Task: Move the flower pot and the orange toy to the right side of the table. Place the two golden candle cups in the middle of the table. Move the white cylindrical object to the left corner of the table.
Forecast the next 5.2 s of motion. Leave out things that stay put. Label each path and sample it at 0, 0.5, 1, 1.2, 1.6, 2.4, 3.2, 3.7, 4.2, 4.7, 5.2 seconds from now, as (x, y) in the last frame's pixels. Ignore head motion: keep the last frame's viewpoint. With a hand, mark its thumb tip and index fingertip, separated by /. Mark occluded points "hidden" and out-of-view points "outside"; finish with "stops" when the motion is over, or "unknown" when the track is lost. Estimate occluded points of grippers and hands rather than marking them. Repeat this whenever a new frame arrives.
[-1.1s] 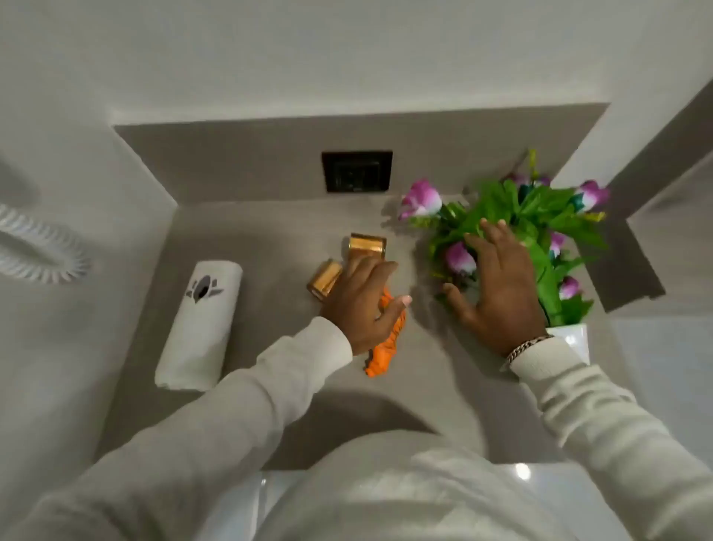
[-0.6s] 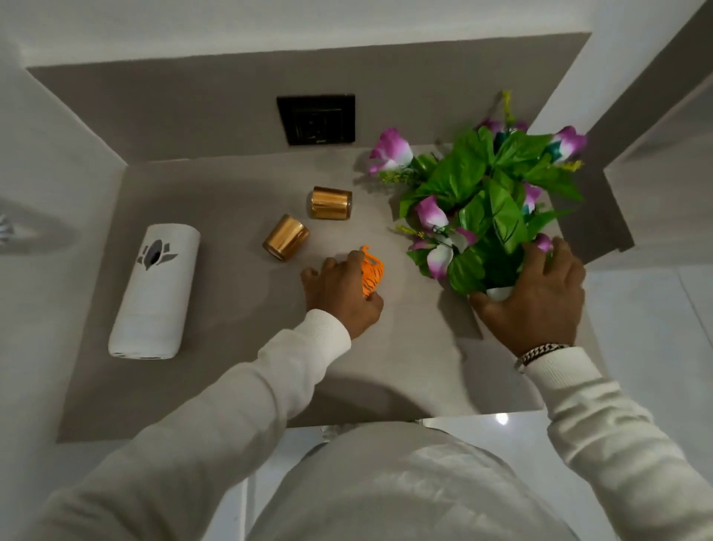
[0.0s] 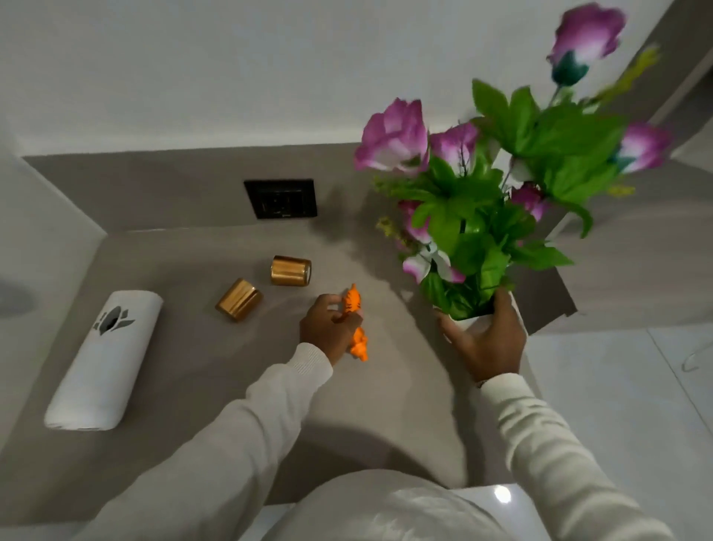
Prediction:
white pot of purple flowers: (481, 223) (471, 226) (460, 168) (456, 175) stops
orange toy tiger: (354, 321) (361, 301) (376, 237) stops
golden candle cup: (238, 299) (238, 299) (238, 299) (238, 299) (238, 285) (237, 288) (256, 232) stops
golden candle cup: (291, 271) (291, 271) (291, 271) (291, 271) (287, 277) (303, 286) (308, 228) stops
white cylindrical air freshener: (106, 359) (106, 359) (106, 359) (106, 359) (106, 359) (106, 359) (106, 359) (95, 327) (78, 283) (79, 219) (73, 208)
left hand: (361, 315)/(350, 304) (374, 326)/(368, 303) (397, 249)/(386, 241) (367, 248)/(347, 232) (248, 293)/(225, 274) (253, 308)/(234, 277) (216, 263)/(198, 244) (127, 318)/(82, 309) (135, 300)/(68, 291) (135, 244)/(91, 251) (125, 253)/(95, 258)
right hand: (436, 313)/(478, 290) (436, 296)/(477, 271) (427, 229)/(467, 208) (434, 241)/(494, 224) (294, 293)/(298, 261) (290, 303)/(312, 281) (263, 294)/(283, 270) (175, 340)/(183, 300) (168, 330)/(175, 288) (170, 315)/(178, 281) (171, 314)/(185, 284)

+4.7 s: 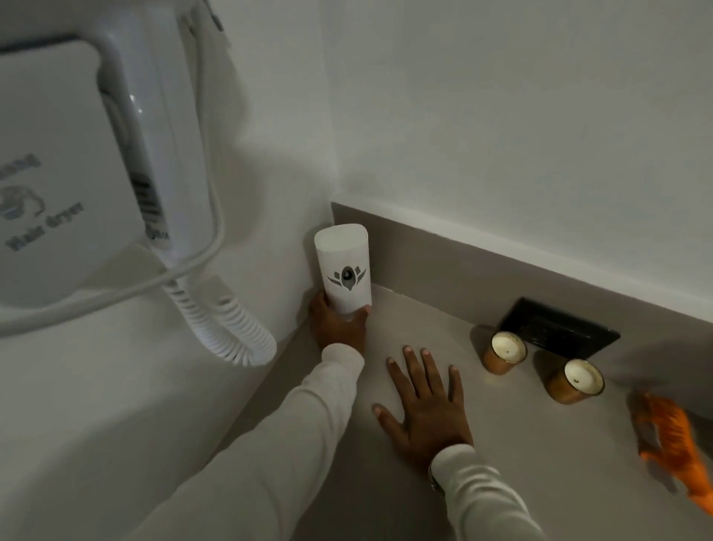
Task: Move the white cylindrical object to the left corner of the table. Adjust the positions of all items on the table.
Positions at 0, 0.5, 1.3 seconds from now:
white cylindrical air freshener: (345, 271) (343, 257) (342, 254)
left hand: (374, 310)/(333, 296) (357, 309)/(331, 301) (512, 362)/(490, 330)
right hand: (379, 404)/(392, 361) (381, 403)/(396, 367) (566, 380)/(597, 377)

